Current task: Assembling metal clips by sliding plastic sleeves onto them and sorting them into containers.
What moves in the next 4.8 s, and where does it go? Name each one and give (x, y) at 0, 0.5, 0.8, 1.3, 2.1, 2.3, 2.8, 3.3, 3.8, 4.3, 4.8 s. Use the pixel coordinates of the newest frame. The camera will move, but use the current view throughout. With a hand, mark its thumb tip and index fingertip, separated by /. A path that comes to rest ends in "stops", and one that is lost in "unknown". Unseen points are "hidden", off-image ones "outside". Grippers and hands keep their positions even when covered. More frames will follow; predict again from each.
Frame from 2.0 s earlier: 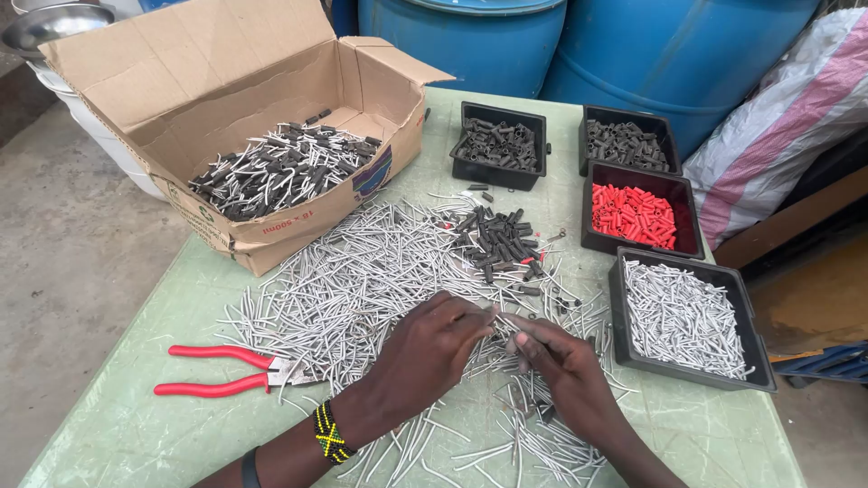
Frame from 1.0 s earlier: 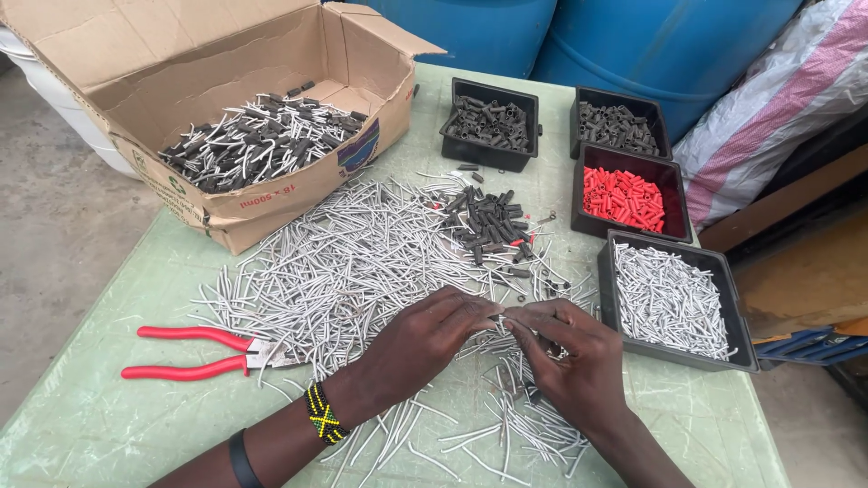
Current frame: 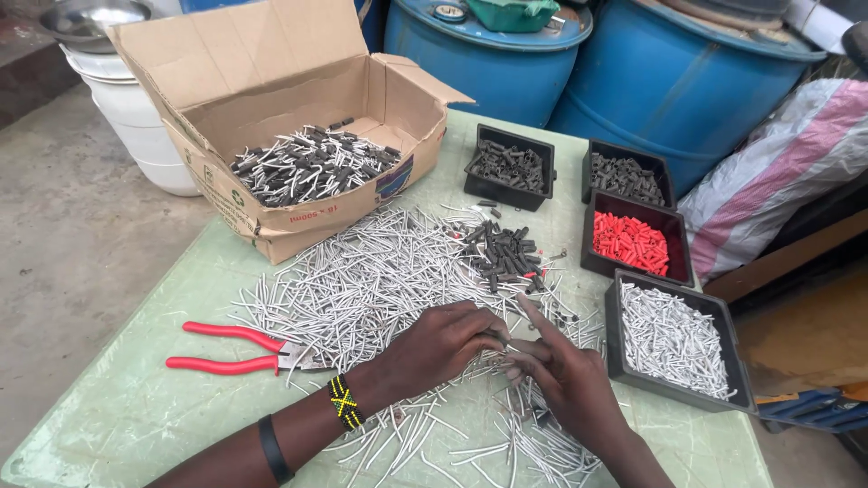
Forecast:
wire clip with black sleeve: (507, 347) (518, 349) (522, 354) (518, 346) (323, 94) hidden hidden hidden hidden hidden hidden
black plastic sleeve: hidden hidden hidden hidden hidden hidden hidden hidden hidden (448, 285) (432, 274)
left hand: (500, 342)/(503, 335) (507, 352)/(514, 343) (513, 362)/(513, 350) (511, 353)/(515, 337) (285, 116)/(307, 114) (359, 197)/(395, 173) (507, 279)/(504, 258) (479, 265)/(481, 255) (492, 226)/(490, 217) (436, 292)/(444, 277) (422, 280)/(426, 265)
right hand: (517, 358)/(524, 297) (524, 359)/(508, 322) (523, 366)/(511, 316) (526, 348)/(508, 343) (494, 372)/(478, 357) (485, 381)/(469, 368) (489, 381)/(474, 365) (490, 384)/(476, 369) (495, 374)/(482, 356) (476, 305)/(472, 290) (492, 315)/(490, 295)

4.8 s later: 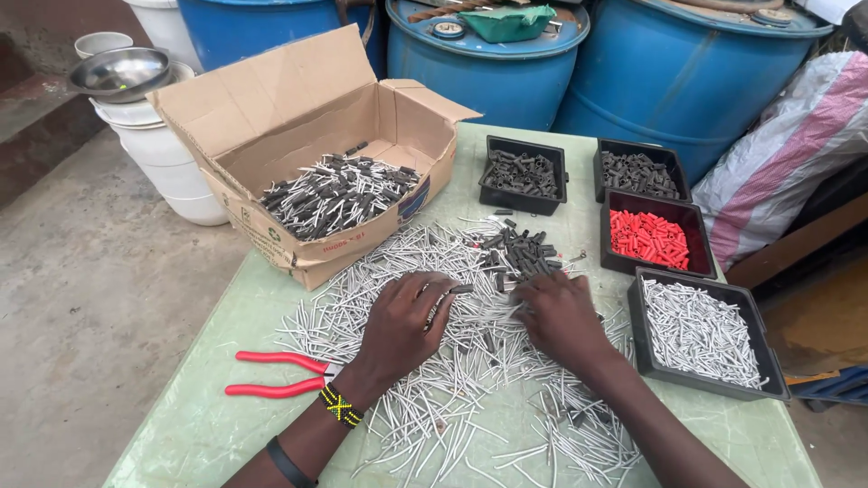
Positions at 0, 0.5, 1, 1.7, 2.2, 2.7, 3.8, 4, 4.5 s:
black plastic sleeve: (461, 289) (459, 287) (460, 288) (455, 284) (453, 286) (471, 294) (513, 321) (503, 313) (510, 327)
small bunch of metal wires: hidden hidden hidden hidden hidden hidden (563, 301) (547, 312) (532, 333)
left hand: (452, 295)/(455, 281) (447, 293)/(454, 280) (451, 295)/(456, 281) (443, 291)/(447, 277) (443, 293)/(447, 281) (459, 301)/(463, 287) (495, 325)/(512, 312) (487, 322)/(495, 302) (498, 334)/(507, 318)
right hand: (520, 320)/(516, 301) (548, 308)/(542, 301) (498, 304)/(497, 298) (526, 313)/(515, 304) (513, 313)/(512, 305) (504, 325)/(505, 316) (572, 315)/(570, 299) (559, 329)/(558, 314) (539, 340)/(539, 337)

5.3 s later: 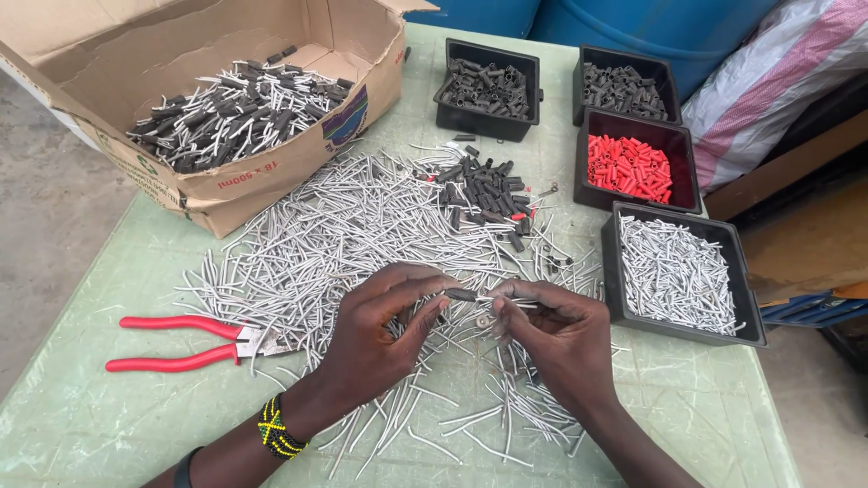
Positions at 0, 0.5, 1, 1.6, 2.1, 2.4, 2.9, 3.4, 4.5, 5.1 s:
black plastic sleeve: (461, 294) (456, 290) (460, 298) (464, 303) (455, 305) (442, 304) hidden hidden hidden hidden
left hand: (442, 302)/(454, 281) (441, 297)/(451, 283) (444, 307)/(451, 286) (455, 314)/(468, 284) (456, 314)/(464, 299) (457, 314)/(455, 303) (431, 284)/(435, 286) (450, 299)/(450, 301) (455, 309)/(465, 325) (448, 306)/(464, 284)
right hand: (494, 305)/(491, 296) (494, 306)/(490, 293) (486, 311)/(490, 301) (480, 319)/(485, 312) (484, 322)/(486, 307) (480, 324)/(475, 286) (511, 301)/(518, 263) (496, 315)/(493, 304) (494, 318)/(472, 313) (471, 332)/(470, 315)

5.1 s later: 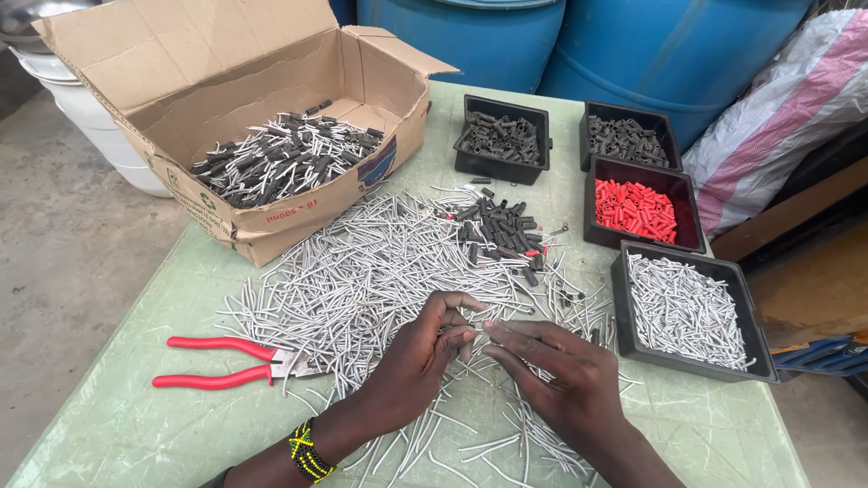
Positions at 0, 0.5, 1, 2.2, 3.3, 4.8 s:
left hand: (468, 329)/(482, 311) (488, 355)/(486, 324) (475, 355)/(488, 333) (402, 312)/(440, 283) (443, 301)/(455, 286) (424, 289)/(448, 264)
right hand: (489, 354)/(488, 338) (502, 346)/(501, 333) (494, 352)/(495, 339) (531, 291)/(535, 282) (537, 291)/(530, 266) (477, 305)/(477, 288)

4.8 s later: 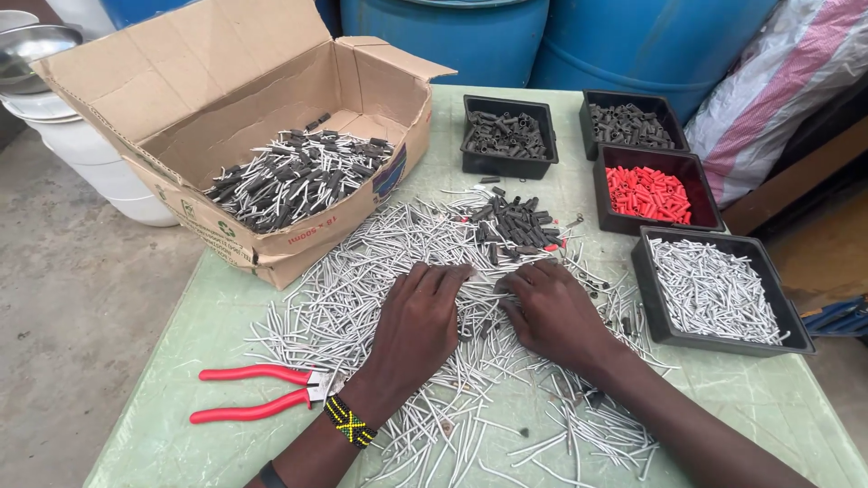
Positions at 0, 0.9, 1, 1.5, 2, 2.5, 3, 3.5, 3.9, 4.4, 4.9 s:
black plastic sleeve: hidden (479, 285) (481, 285) (483, 287) (491, 287) (500, 295) (495, 294) (498, 293) (499, 300) (486, 286) (481, 285)
small bunch of metal wires: hidden hidden hidden (527, 286) (530, 282) (511, 313) (529, 286) (527, 288) (523, 300) hidden hidden
left hand: (451, 295)/(473, 268) (483, 292)/(486, 277) (487, 293)/(487, 279) (486, 292)/(482, 279) (492, 293)/(488, 279) (490, 300)/(505, 281) (491, 300)/(504, 287) (489, 295)/(503, 284) (481, 307)/(502, 309) (476, 292)/(489, 280) (478, 290)/(484, 277)
right hand: (502, 305)/(500, 289) (531, 287)/(524, 284) (527, 285)/(520, 284) (558, 274)/(556, 267) (568, 273)/(563, 268) (534, 299)/(531, 296) (560, 279)/(558, 270) (551, 285)/(551, 278) (526, 316)/(533, 294) (511, 323)/(504, 299) (519, 304)/(518, 294)

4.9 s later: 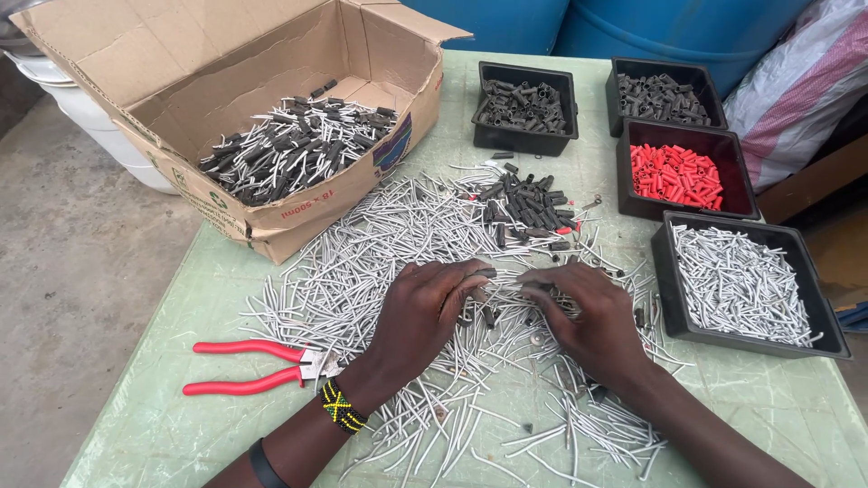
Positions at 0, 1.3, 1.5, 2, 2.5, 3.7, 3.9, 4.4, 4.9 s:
black plastic sleeve: (483, 272) (489, 273) (498, 286) (499, 287) (507, 299) hidden hidden hidden hidden
metal wire piece: hidden hidden hidden hidden hidden hidden hidden (553, 308) (570, 291)
left hand: (478, 278)/(487, 264) (476, 277)/(491, 267) (489, 290)/(504, 277) (491, 292)/(506, 283) (489, 303)/(505, 292) (319, 144)/(309, 126) (350, 167)/(358, 109) (487, 231)/(504, 227) (502, 248)/(502, 238)
right hand: (524, 293)/(523, 283) (561, 272)/(563, 263) (545, 283)/(547, 272) (533, 295)/(542, 282) (532, 304)/(536, 300) (543, 343)/(532, 308) (548, 338)/(540, 314) (554, 313)/(550, 301) (570, 299)/(568, 290)

